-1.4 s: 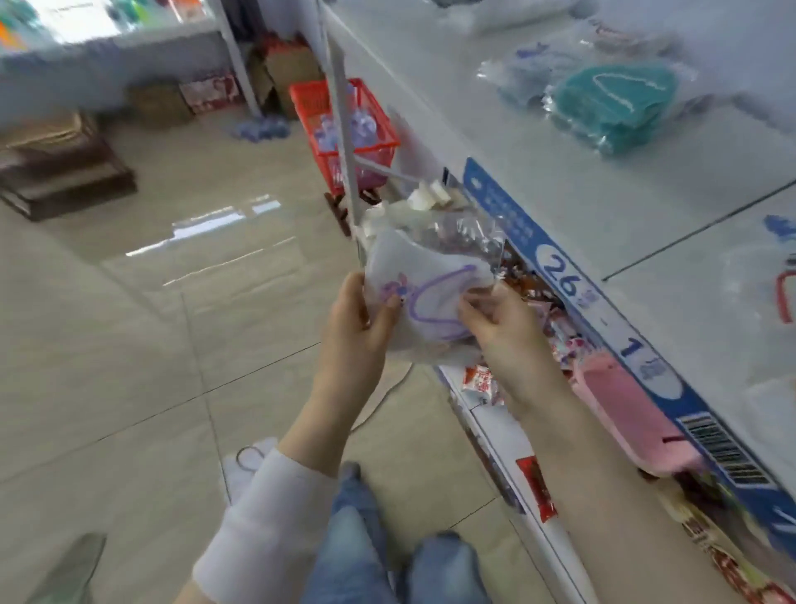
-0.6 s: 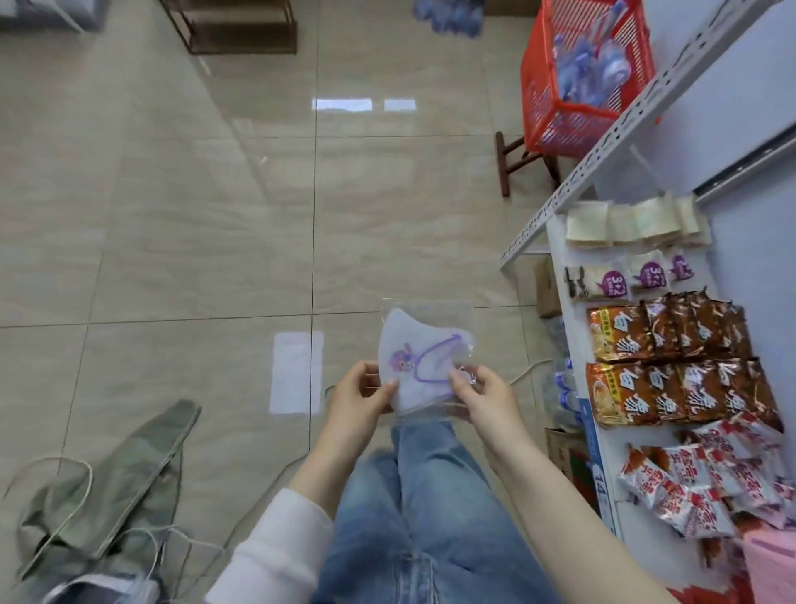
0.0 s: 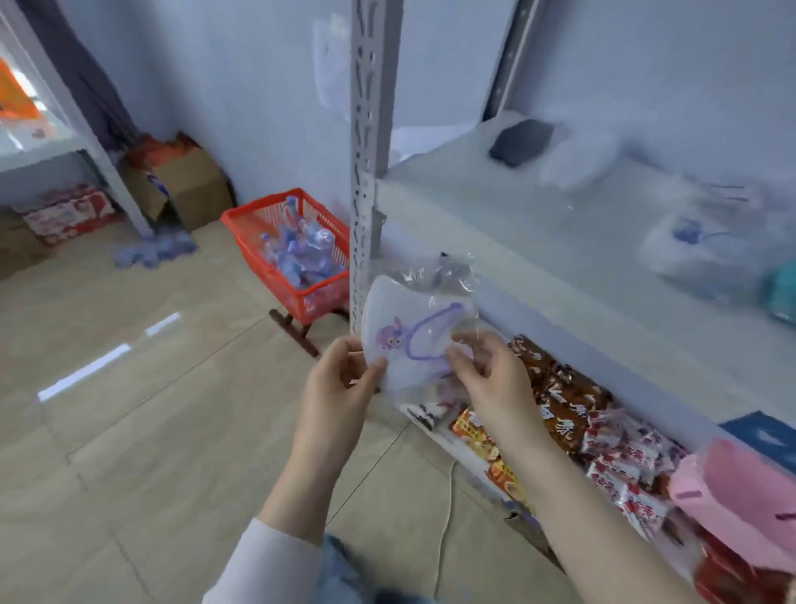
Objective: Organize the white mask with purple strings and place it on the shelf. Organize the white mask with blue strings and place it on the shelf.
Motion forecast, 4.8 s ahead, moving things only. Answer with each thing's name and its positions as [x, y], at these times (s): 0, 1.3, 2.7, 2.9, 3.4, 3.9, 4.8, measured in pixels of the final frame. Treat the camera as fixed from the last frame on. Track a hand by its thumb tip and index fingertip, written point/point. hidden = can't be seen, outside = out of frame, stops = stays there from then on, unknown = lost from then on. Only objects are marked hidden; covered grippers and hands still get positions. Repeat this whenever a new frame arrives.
white mask with purple strings: [417, 334] outside [769, 222] stops
left hand: [382, 359]/[380, 357] outside outside outside outside outside outside
right hand: [443, 346]/[444, 337] outside outside outside outside outside outside

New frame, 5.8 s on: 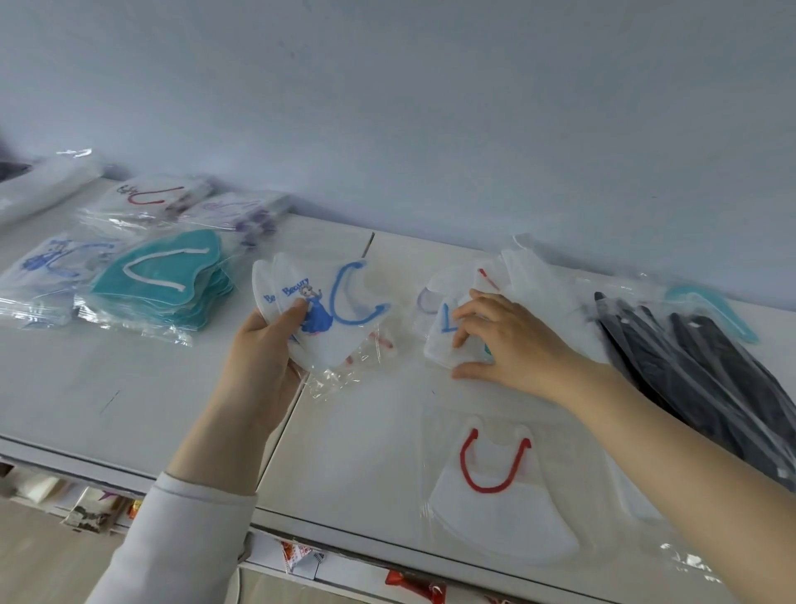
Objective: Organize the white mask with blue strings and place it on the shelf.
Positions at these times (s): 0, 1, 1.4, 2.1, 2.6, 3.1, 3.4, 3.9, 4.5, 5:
white mask with blue strings: [305, 309] [354, 329] [420, 337] [440, 324] [445, 316] [350, 266] [335, 276] [325, 269] [230, 271] [338, 297]
white mask with blue strings: [326, 309] [369, 333] [437, 347] [447, 332] [449, 330] [359, 292] [345, 303] [338, 295] [245, 290] [344, 314]
white mask with blue strings: [458, 329] [507, 325] [489, 351] [456, 342] [456, 352] [369, 307] [356, 317] [349, 306] [257, 300] [351, 332]
white cartoon mask with red strings: [363, 351] [299, 305] stops
white rectangular mask: [547, 299] [547, 299] [547, 299] [547, 299] [547, 299] [533, 296] [489, 366] [483, 350] stops
left hand: [305, 299]/[317, 285] [347, 319]/[360, 310] [429, 321]/[447, 317] [464, 350]/[439, 305] [454, 341]/[439, 318] [348, 293]/[352, 267] [333, 300]/[336, 275] [326, 295]/[327, 272] [229, 285]/[227, 262] [338, 323]/[323, 297]
right hand: [452, 379]/[455, 344] [523, 322]/[521, 301] [455, 321]/[462, 279] [475, 351]/[495, 313] [492, 361]/[501, 333] [498, 372]/[518, 314] [493, 363]/[496, 322] [470, 311]/[466, 274] [349, 348]/[321, 314] [402, 333]/[401, 293]

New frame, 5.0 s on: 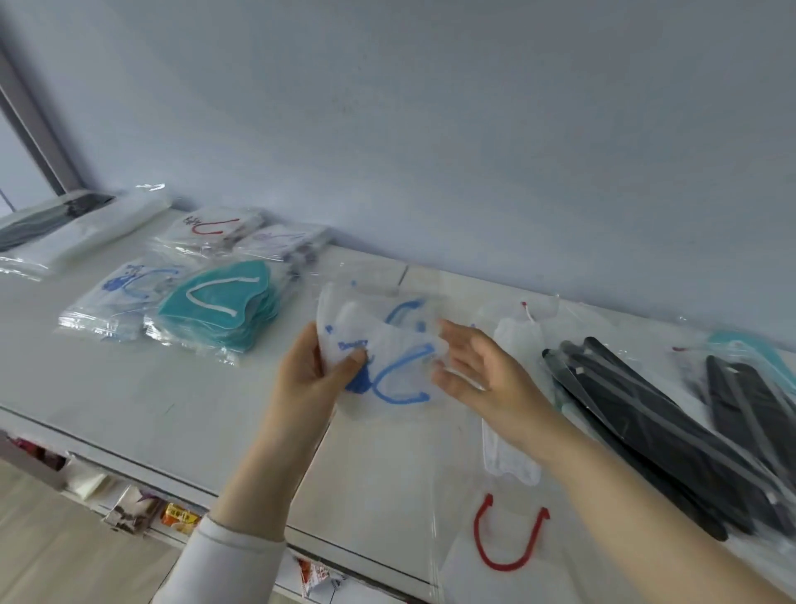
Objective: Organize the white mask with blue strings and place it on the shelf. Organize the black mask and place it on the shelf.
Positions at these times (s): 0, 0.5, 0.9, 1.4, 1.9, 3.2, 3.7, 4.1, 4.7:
white mask with blue strings: [373, 330] [407, 392] [181, 507] outside outside outside [117, 269] [86, 265] hidden
white mask with blue strings: [378, 346] [413, 411] [193, 530] outside outside outside [114, 275] [84, 269] hidden
white mask with blue strings: [383, 364] [420, 431] [203, 553] outside outside outside [112, 279] [81, 272] hidden
left hand: [372, 355]/[359, 329] [393, 419]/[376, 413] [185, 549]/[168, 545] outside outside [8, 264]/[3, 255] [116, 275]/[126, 278] [174, 271]/[200, 254] [616, 493]/[635, 438]
right hand: [431, 368]/[432, 329] [429, 414]/[440, 388] [251, 491]/[259, 488] outside outside [66, 280]/[81, 268] [162, 273]/[195, 277] [242, 313]/[269, 307] outside/[787, 592]

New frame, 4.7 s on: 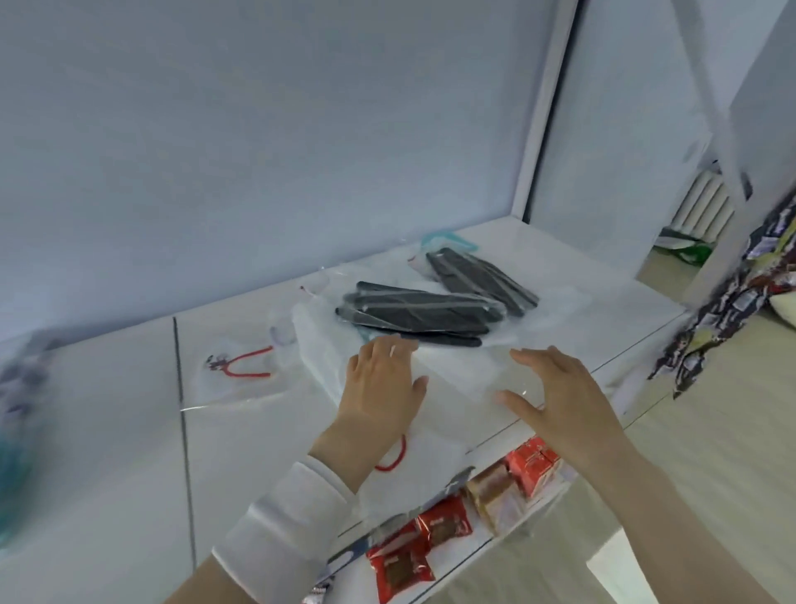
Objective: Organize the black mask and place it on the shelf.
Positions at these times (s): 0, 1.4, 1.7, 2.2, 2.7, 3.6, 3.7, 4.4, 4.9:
bunch of black masks: [417, 311] [396, 245] [430, 258] [494, 245] [498, 259] [491, 230] [493, 243] [410, 300] [458, 263]
bunch of black masks: [485, 280] [507, 247] [489, 240] [515, 246] [518, 256] [506, 232] [506, 243] [412, 301] [461, 263]
black mask: [410, 331] [410, 331] [410, 331] [405, 331] [427, 268] [476, 232] [477, 245] [397, 301] [445, 272]
black mask: hidden hidden [545, 253] [545, 253] [545, 253] [545, 253] [545, 253] [489, 283] [501, 247]
left hand: [424, 362]/[415, 324] [412, 243]/[390, 249] [434, 256]/[433, 263] [423, 333]/[409, 295] [430, 244]/[423, 242] [506, 220]/[497, 229] [486, 230]/[483, 231] [403, 284]/[389, 294] [459, 260]/[452, 257]
right hand: [498, 387]/[508, 344] [505, 246]/[494, 243] [474, 257]/[466, 246] [502, 253]/[491, 246] [503, 266]/[494, 254] [484, 261]/[474, 241] [486, 266]/[479, 246] [483, 278]/[501, 272] [503, 256]/[488, 252]

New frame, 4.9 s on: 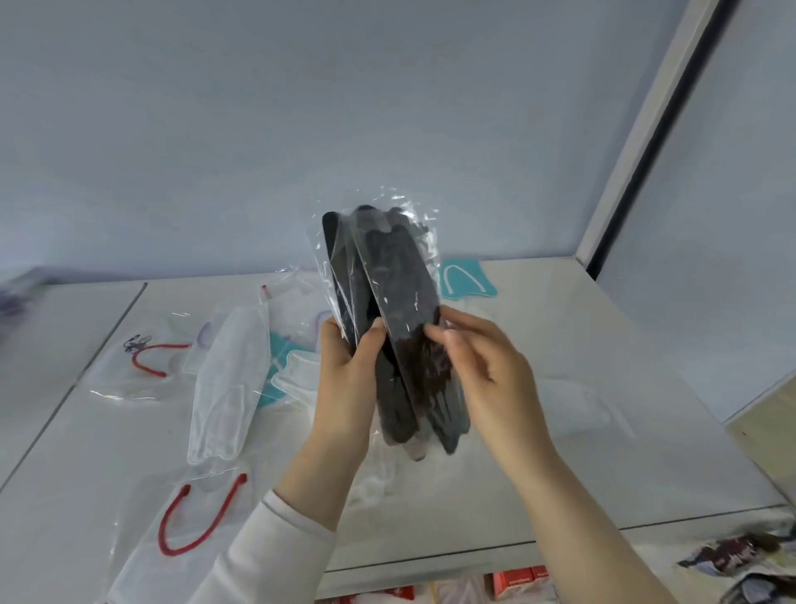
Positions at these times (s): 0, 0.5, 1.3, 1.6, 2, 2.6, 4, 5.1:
bunch of black masks: [376, 324] [513, 328] [547, 366] [392, 523] outside hidden outside outside
bunch of black masks: [373, 326] [516, 330] [550, 369] [396, 524] outside hidden outside outside
black mask: [379, 324] [512, 327] [544, 364] [389, 515] outside hidden outside outside
black mask: [413, 326] [531, 339] [575, 387] [425, 597] outside hidden outside outside
left hand: [381, 319]/[376, 312] [515, 355]/[463, 305] [544, 413]/[512, 373] [397, 531]/[362, 492] outside unknown
right hand: [436, 333]/[418, 320] [538, 388]/[550, 335] [552, 436]/[553, 385] [438, 571]/[437, 510] outside unknown

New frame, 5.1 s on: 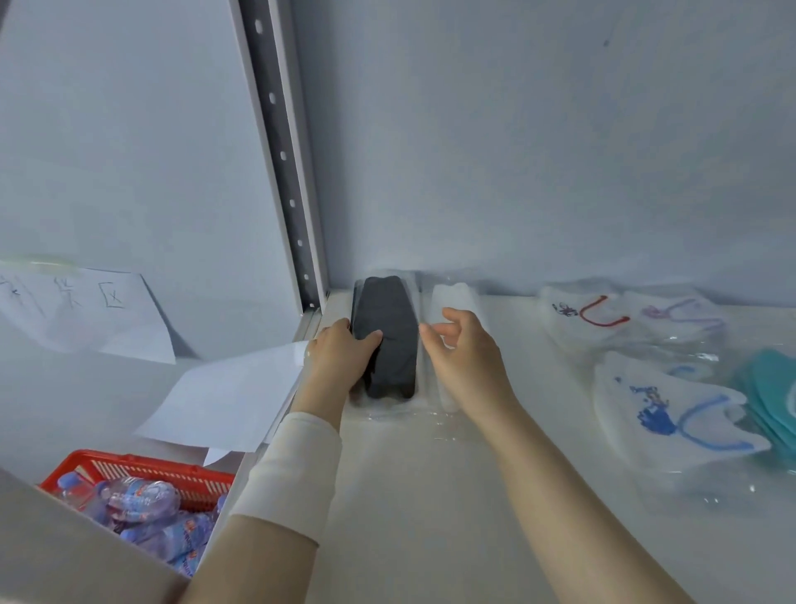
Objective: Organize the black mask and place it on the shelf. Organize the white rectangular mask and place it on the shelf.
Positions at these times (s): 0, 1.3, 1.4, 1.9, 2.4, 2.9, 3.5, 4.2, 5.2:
left hand: [378, 328]/[359, 339] outside outside outside outside outside outside outside outside
right hand: [423, 318]/[441, 303] outside outside outside outside outside outside outside outside

